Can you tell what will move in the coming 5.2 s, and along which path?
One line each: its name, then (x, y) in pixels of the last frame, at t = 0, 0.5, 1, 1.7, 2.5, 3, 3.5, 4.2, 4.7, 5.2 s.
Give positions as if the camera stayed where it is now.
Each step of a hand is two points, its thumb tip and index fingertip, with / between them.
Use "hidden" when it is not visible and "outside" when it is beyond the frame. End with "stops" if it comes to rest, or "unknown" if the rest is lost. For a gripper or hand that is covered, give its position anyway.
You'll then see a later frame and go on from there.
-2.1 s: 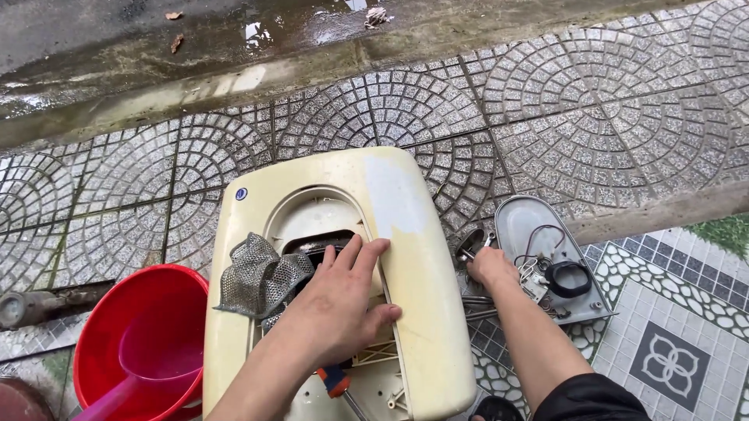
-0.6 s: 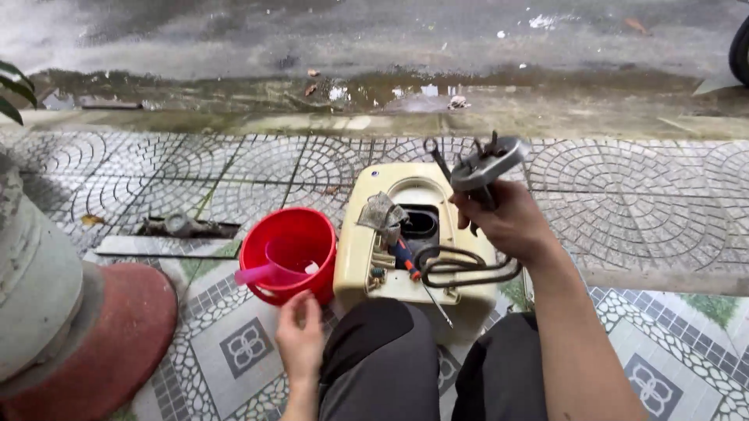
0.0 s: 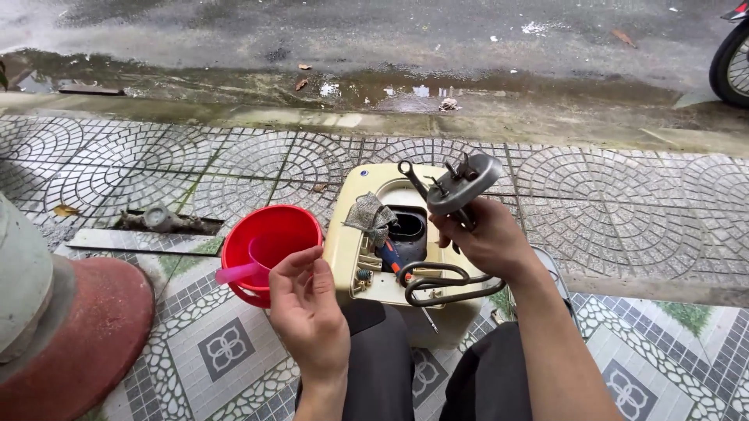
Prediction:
metal heating element with oval flange: (462, 191) (490, 190) (482, 206) (458, 235) (461, 200) (468, 205) (460, 208) (461, 205) (456, 215) (450, 230)
small metal ring wrench: (421, 189) (414, 159) (419, 189) (417, 210) (428, 188) (429, 195) (422, 183) (426, 194) (419, 193) (414, 206)
left hand: (325, 262)/(319, 251) (421, 170)/(433, 177) (413, 194)/(428, 183) (418, 217)/(431, 204) (435, 190)/(443, 187) (435, 198)/(452, 178) (421, 188)/(439, 171) (432, 199)/(445, 193) (421, 196)/(436, 185) (417, 209)/(427, 206)
right hand: (437, 222)/(433, 217) (448, 209)/(445, 219) (448, 220)/(450, 221) (437, 259)/(438, 241) (438, 211)/(452, 221) (435, 216)/(456, 241) (432, 223)/(455, 247) (436, 214)/(450, 231) (427, 231)/(440, 238) (422, 239)/(434, 240)

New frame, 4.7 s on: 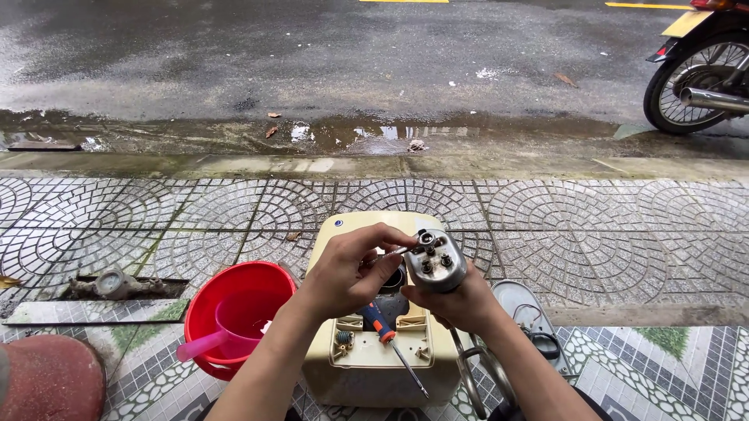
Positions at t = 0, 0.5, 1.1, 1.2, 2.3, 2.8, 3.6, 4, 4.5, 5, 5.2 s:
metal heating element with oval flange: (435, 267) (430, 283) (437, 264) (440, 255) (413, 233) (416, 221) (406, 216) (407, 218) (435, 233) (415, 244) (402, 246)
small metal ring wrench: (396, 251) (392, 265) (402, 256) (403, 249) (339, 213) (358, 217) (362, 211) (365, 205) (394, 230) (352, 232) (355, 235)
left hand: (398, 253)/(412, 242) (395, 268)/(405, 264) (405, 258)/(417, 253) (408, 255)/(418, 247) (337, 219)/(346, 208) (357, 223)/(365, 212) (360, 217)/(369, 200) (367, 216)/(377, 195) (392, 233)/(409, 217) (349, 243)/(362, 222) (352, 242)/(366, 222)
right hand: (407, 285)/(421, 292) (403, 294)/(415, 294) (411, 279)/(429, 290) (416, 271)/(436, 284) (390, 257)/(412, 260) (400, 246)/(421, 240) (389, 244)/(409, 238) (389, 249)/(413, 245) (409, 264)/(438, 269) (386, 278)/(408, 281) (374, 281)/(397, 282)

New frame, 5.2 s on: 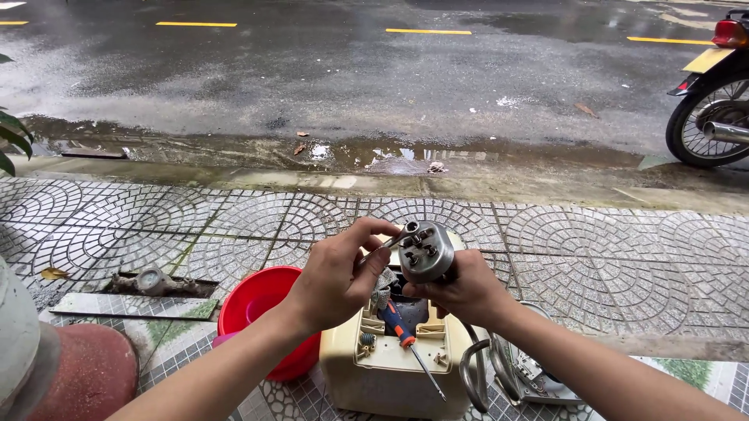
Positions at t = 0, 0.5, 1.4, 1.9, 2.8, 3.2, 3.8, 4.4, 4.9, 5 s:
metal heating element with oval flange: (426, 257) (423, 249) (427, 235) (425, 243) (434, 245) (437, 233) (429, 245) (424, 240) stops
small metal ring wrench: (387, 243) (383, 233) (389, 223) (387, 232) (395, 238) (401, 234) (391, 237) (386, 240) (383, 228) (384, 230)
left hand: (385, 250)/(397, 233) (384, 240)/(398, 225) (387, 231)/(400, 215) (388, 236)/(402, 220) (396, 236)/(410, 233) (403, 238)/(418, 224) (390, 241)/(407, 223) (390, 241)/(403, 235) (382, 234)/(396, 213) (384, 236)/(398, 214)
right hand: (400, 287)/(420, 290) (394, 278)/(412, 282) (401, 268)/(419, 270) (402, 277)/(415, 271) (409, 281)/(417, 268) (401, 252)/(422, 260) (399, 281)/(415, 279) (393, 275)/(411, 273) (399, 264)/(419, 270) (398, 263)/(417, 269)

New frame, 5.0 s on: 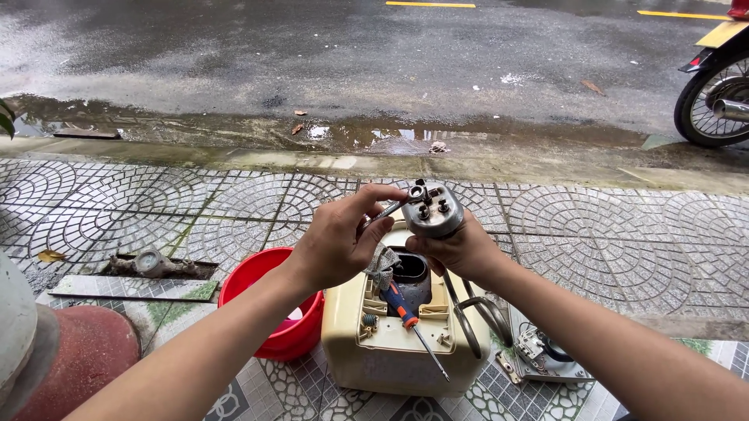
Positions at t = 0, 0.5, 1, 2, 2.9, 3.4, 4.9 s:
metal heating element with oval flange: (433, 216) (431, 225) (434, 215) (441, 221) (436, 225) (436, 244) (431, 232)
small metal ring wrench: (390, 209) (395, 216) (403, 218) (401, 220) (398, 217) (395, 232) (386, 221)
left hand: (389, 215)/(404, 192) (393, 222)/(408, 203) (401, 225)/(418, 204) (403, 228)/(424, 204) (391, 222)/(417, 201) (386, 237)/(415, 221) (389, 220)/(413, 207)
right hand: (403, 244)/(422, 250) (402, 252)/(413, 252) (399, 238)/(417, 244) (415, 254)/(416, 238) (408, 261)/(408, 245) (416, 293)/(426, 279) (414, 272)/(410, 250)

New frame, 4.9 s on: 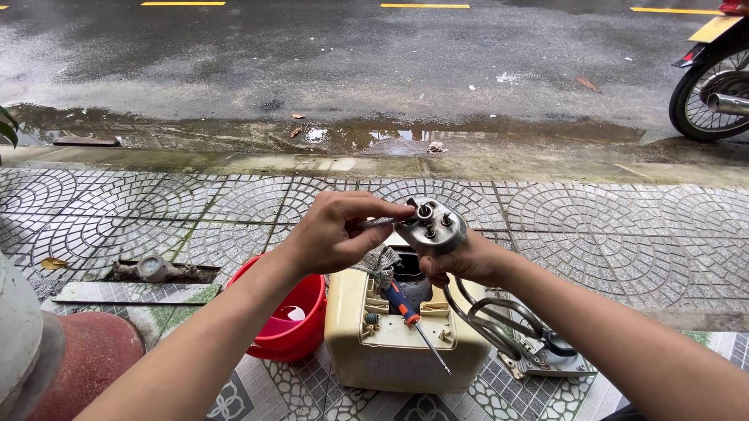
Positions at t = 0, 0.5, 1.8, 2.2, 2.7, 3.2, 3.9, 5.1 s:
metal heating element with oval flange: (431, 232) (435, 219) (406, 235) (411, 234) (436, 239) (433, 241) (442, 249) (427, 260)
small metal ring wrench: (386, 221) (399, 213) (383, 218) (390, 211) (419, 217) (416, 223) (426, 231) (406, 228)
left hand: (389, 220)/(412, 207) (396, 215)/(418, 205) (390, 225)/(395, 219) (398, 224)/(399, 218) (432, 224)/(420, 229) (428, 230)/(419, 228) (434, 241)/(430, 230) (416, 239)/(415, 233)
right hand: (415, 270)/(410, 249) (402, 243)/(415, 233) (378, 270)/(398, 261) (386, 265)/(405, 260) (405, 266)/(425, 263) (406, 265)/(423, 265) (424, 272)/(441, 271) (418, 285)/(433, 286)

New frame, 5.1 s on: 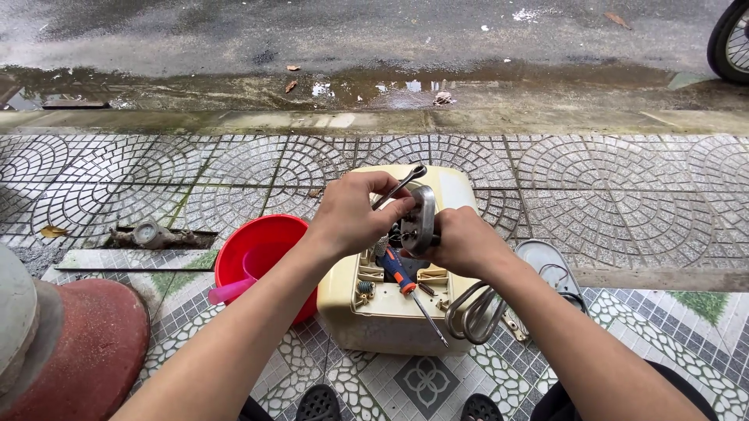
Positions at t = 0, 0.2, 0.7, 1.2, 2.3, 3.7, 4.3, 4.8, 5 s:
metal heating element with oval flange: (421, 225) (428, 217) (512, 161) (513, 169) (546, 196) (451, 185) (416, 204) (404, 215) (407, 220)
small metal ring wrench: (396, 189) (391, 179) (423, 275) (435, 287) (382, 181) (383, 195) (363, 182) (367, 181) (370, 180)
left hand: (406, 202)/(406, 195) (404, 192)/(401, 186) (422, 294)/(425, 284) (423, 290)/(431, 288) (403, 180)/(396, 185) (414, 199)/(409, 196) (395, 184)/(392, 183) (389, 190)/(391, 184) (394, 193)/(395, 185)
right hand: (411, 252)/(428, 253) (415, 247)/(435, 246) (473, 189)/(499, 190) (481, 194)/(501, 196) (522, 216)/(532, 214) (425, 217)/(448, 205) (408, 224)/(407, 230) (412, 229)/(403, 234) (418, 238)/(405, 239)

